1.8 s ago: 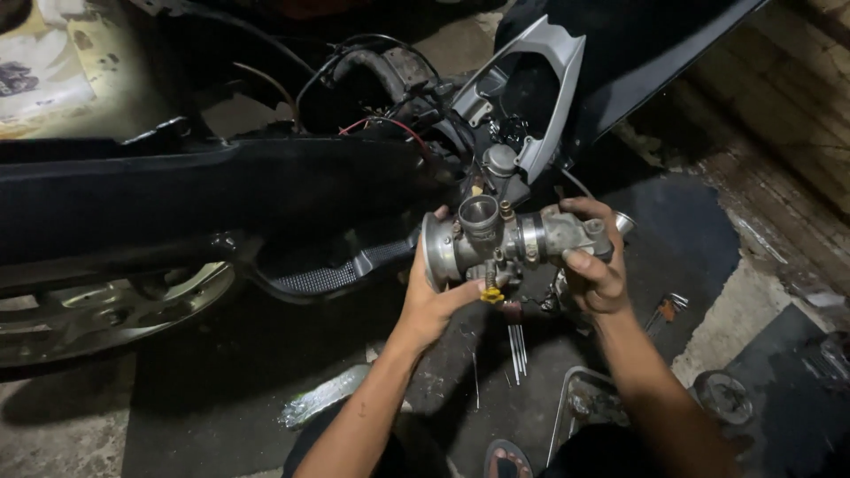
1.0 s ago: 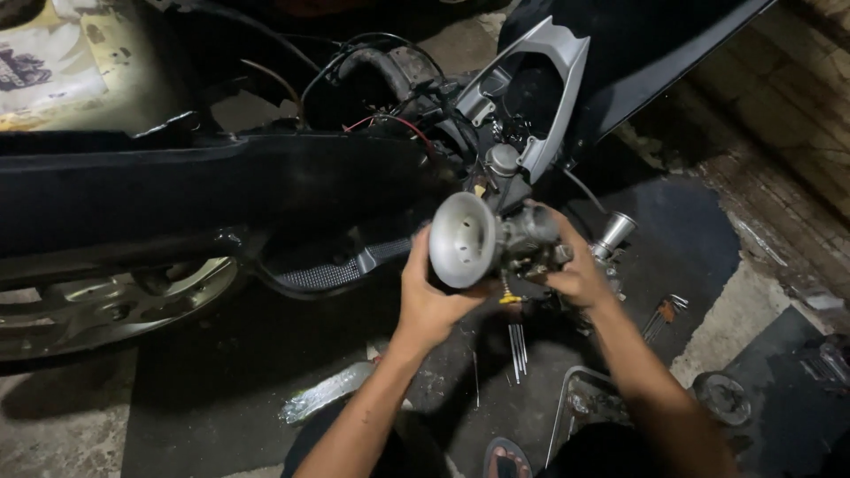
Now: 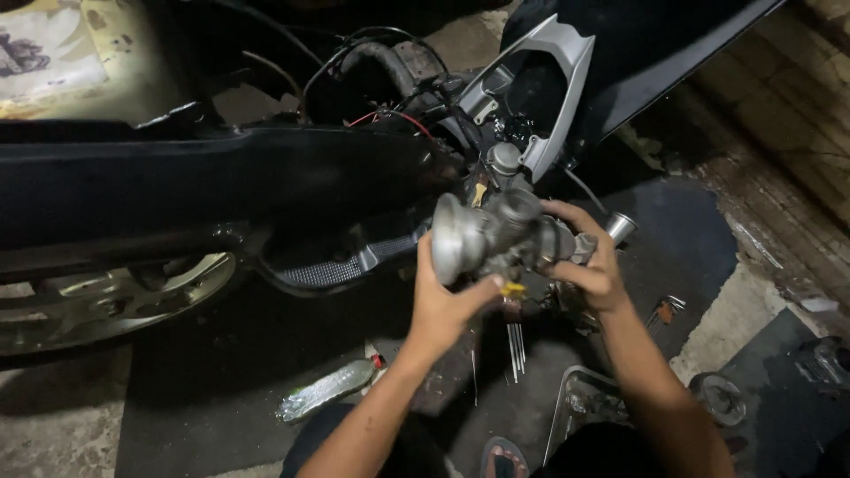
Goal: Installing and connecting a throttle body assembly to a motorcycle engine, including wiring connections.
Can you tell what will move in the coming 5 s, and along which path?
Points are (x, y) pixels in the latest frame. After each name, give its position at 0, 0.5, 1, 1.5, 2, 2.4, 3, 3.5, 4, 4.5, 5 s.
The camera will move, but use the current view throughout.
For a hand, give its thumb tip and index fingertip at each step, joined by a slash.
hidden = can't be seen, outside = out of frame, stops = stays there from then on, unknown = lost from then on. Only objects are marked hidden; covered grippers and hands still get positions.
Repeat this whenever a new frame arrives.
carburetor with flared intake and yellow knob: (502, 240) (506, 244) (508, 250) (504, 245) (508, 250) (492, 244) (414, 95) outside outside outside (337, 27)
left hand: (512, 283)/(459, 225) (467, 238)/(491, 260) (467, 243)/(498, 270) (467, 242)/(470, 237) (527, 278)/(495, 244) (506, 283)/(473, 252) (438, 157)/(388, 97) (378, 60)/(299, 10) (374, 64)/(311, 14) (369, 56)/(300, 6) (377, 88)/(297, 24)
right hand: (533, 272)/(541, 202) (518, 260)/(550, 211) (518, 267)/(546, 231) (520, 269)/(556, 233) (536, 292)/(549, 240) (528, 324)/(533, 243) (516, 237)/(502, 232) (406, 138)/(396, 137) (400, 140)/(403, 138) (410, 143)/(405, 140) (521, 147)/(515, 147)

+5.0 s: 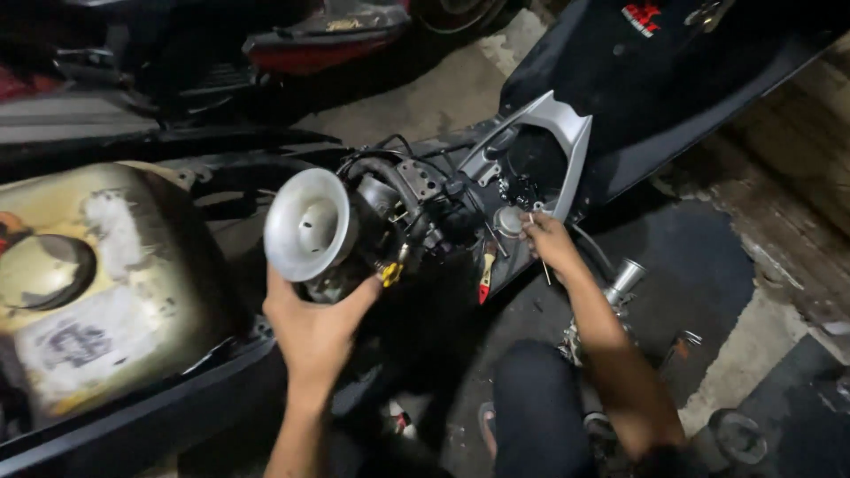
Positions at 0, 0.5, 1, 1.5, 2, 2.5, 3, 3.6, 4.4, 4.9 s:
carburetor with flared intake and yellow knob: (343, 232) (312, 254) (290, 259) (510, 347) (455, 397) (458, 386) (439, 459) stops
hex key set in red holder: (534, 399) (534, 399) (534, 399) (534, 399) (535, 366) (536, 368) (526, 358) (440, 435) outside outside
single long hex key: (539, 247) (499, 235) (589, 342) (572, 400) (562, 384) (550, 363) (534, 337) (515, 343) (468, 359) (462, 355)
left hand: (382, 277)/(306, 230) (361, 270)/(281, 231) (448, 308)/(408, 254) (524, 386)/(493, 343) (453, 392)/(459, 399) (452, 370)/(446, 383) (532, 399)/(506, 341) (473, 401)/(452, 378) (445, 430)/(422, 399) (447, 436)/(422, 401)
right hand: (524, 225)/(518, 222) (488, 212)/(485, 213) (581, 312)/(577, 313) (560, 396)/(560, 392) (517, 362)/(544, 356) (520, 360)/(526, 356) (506, 346)/(531, 325) (459, 388)/(457, 371) (462, 349)/(453, 362) (450, 355)/(440, 368)

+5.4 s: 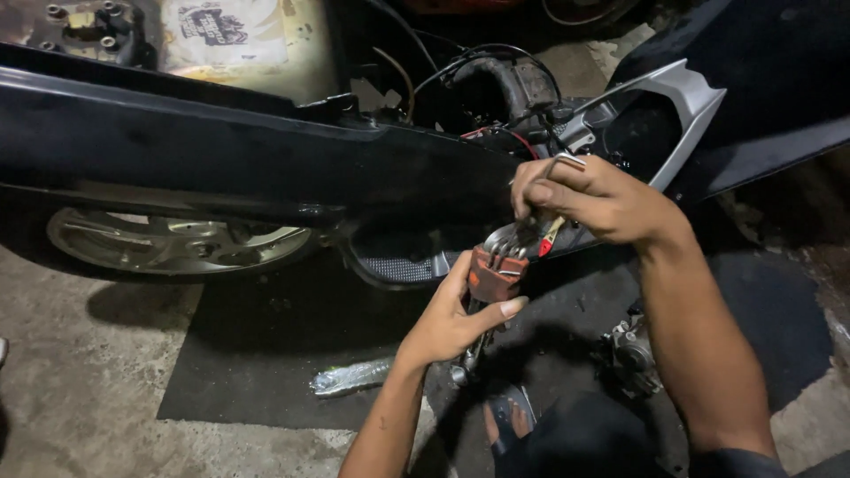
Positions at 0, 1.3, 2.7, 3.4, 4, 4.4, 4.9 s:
carburetor with flared intake and yellow knob: (465, 362) (465, 362) (465, 362) (465, 362) (465, 362) (465, 362) (481, 330)
hex key set in red holder: (495, 274) (468, 255) (492, 268) (469, 262) (532, 253) (585, 286) (551, 346)
single long hex key: (543, 186) (492, 230) (521, 246) (490, 244) hidden hidden hidden
left hand: (523, 304)/(509, 265) (510, 272)/(487, 242) (530, 287)/(510, 245) (511, 273)/(489, 240) (546, 268)/(531, 252) (586, 315)/(567, 300) (498, 344)/(472, 339)
right hand: (527, 179)/(521, 210) (496, 229)/(486, 215) (528, 259)/(529, 243) (502, 243)/(493, 225) (517, 288)/(516, 244) (544, 323)/(563, 291) (532, 351)/(549, 338)

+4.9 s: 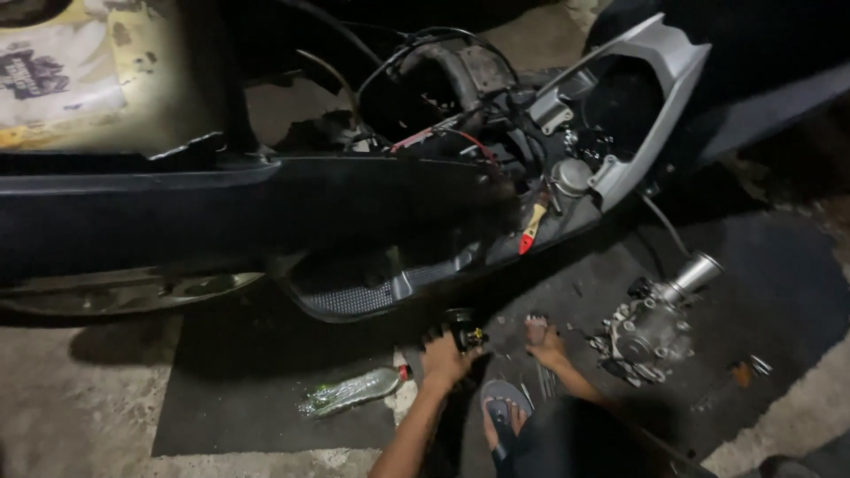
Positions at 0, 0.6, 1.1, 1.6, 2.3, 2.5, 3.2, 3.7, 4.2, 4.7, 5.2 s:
carburetor with flared intake and yellow knob: (462, 335) (459, 341) (475, 336) (554, 300) outside outside (324, 14) outside outside outside outside
hex key set in red holder: (539, 341) (533, 345) (525, 347) (505, 379) hidden hidden hidden hidden hidden hidden hidden
left hand: (479, 349)/(454, 345) (475, 336)/(447, 334) (485, 344)/(462, 316) (542, 338)/(518, 268) (489, 87)/outside (410, 33)/outside (334, 36)/outside (328, 18)/outside outside outside outside
right hand: (525, 343)/(543, 327) (527, 342)/(546, 326) (522, 335)/(538, 326) (591, 327)/(586, 293) (562, 66)/(564, 18) outside (393, 35)/outside outside (489, 97)/(480, 93) (500, 96)/(506, 88) outside/(516, 50)

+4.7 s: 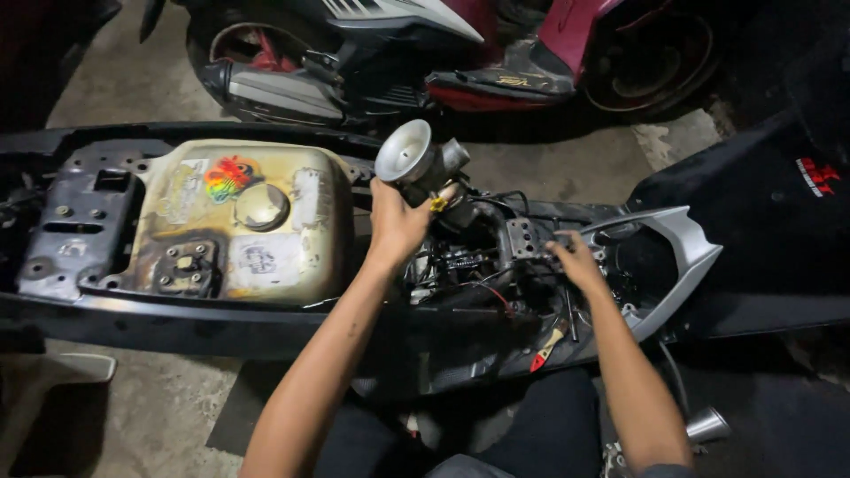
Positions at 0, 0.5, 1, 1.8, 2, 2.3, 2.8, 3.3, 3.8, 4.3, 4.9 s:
carburetor with flared intake and yellow knob: (420, 170) (445, 170) (444, 176) (450, 180) (450, 178) (458, 186) (464, 255) (480, 260) (461, 270) (471, 266) (461, 236)
throttle slide with spring, cap and cable: hidden (582, 244) (547, 198) (533, 183) (537, 198) (558, 205) (533, 225) (540, 230) (535, 233) (536, 223) (547, 208)
left hand: (443, 197)/(402, 170) (467, 193)/(436, 153) (464, 194)/(435, 155) (469, 201)/(430, 156) (470, 200)/(438, 155) (458, 204)/(441, 161) (445, 241)/(457, 199) (460, 278)/(459, 204) (459, 284)/(460, 202) (455, 283)/(451, 200) (468, 248)/(431, 205)
right hand: (549, 243)/(556, 234) (568, 202)/(563, 229) (568, 181)/(556, 167) (557, 170)/(546, 154) (556, 178)/(544, 159) (561, 183)/(561, 167) (537, 214)/(541, 184) (547, 219)/(550, 189) (546, 221)/(546, 200) (557, 228)/(549, 202) (572, 203)/(554, 187)

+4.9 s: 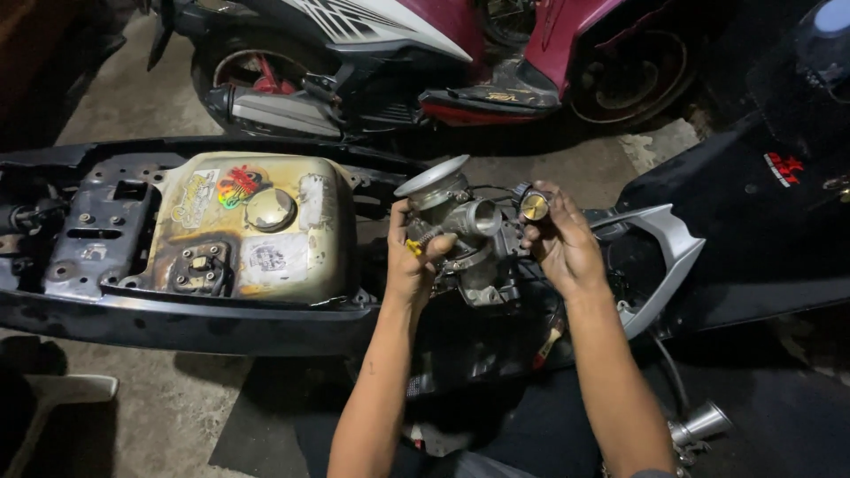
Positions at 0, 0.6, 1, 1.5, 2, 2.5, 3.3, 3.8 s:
carburetor with flared intake and yellow knob: (454, 228) (459, 215) (454, 216) (449, 219) (443, 219) stops
throttle slide with spring, cap and cable: (534, 204) (523, 197) (508, 201) (499, 197) (492, 191) (489, 191) (488, 189) (482, 188)
left hand: (461, 238)/(426, 202) (476, 228)/(432, 193) (475, 226)/(426, 196) (469, 225)/(419, 197) (463, 218)/(415, 200) (459, 217)/(413, 202) (455, 214)/(412, 204) (451, 213)/(407, 205)
right hand: (557, 199)/(539, 185) (547, 192)/(535, 179) (527, 195)/(521, 180) (499, 197)/(500, 177) (491, 190)/(489, 174) (483, 194)/(481, 174) (491, 201)/(483, 178) (487, 190)/(488, 172)

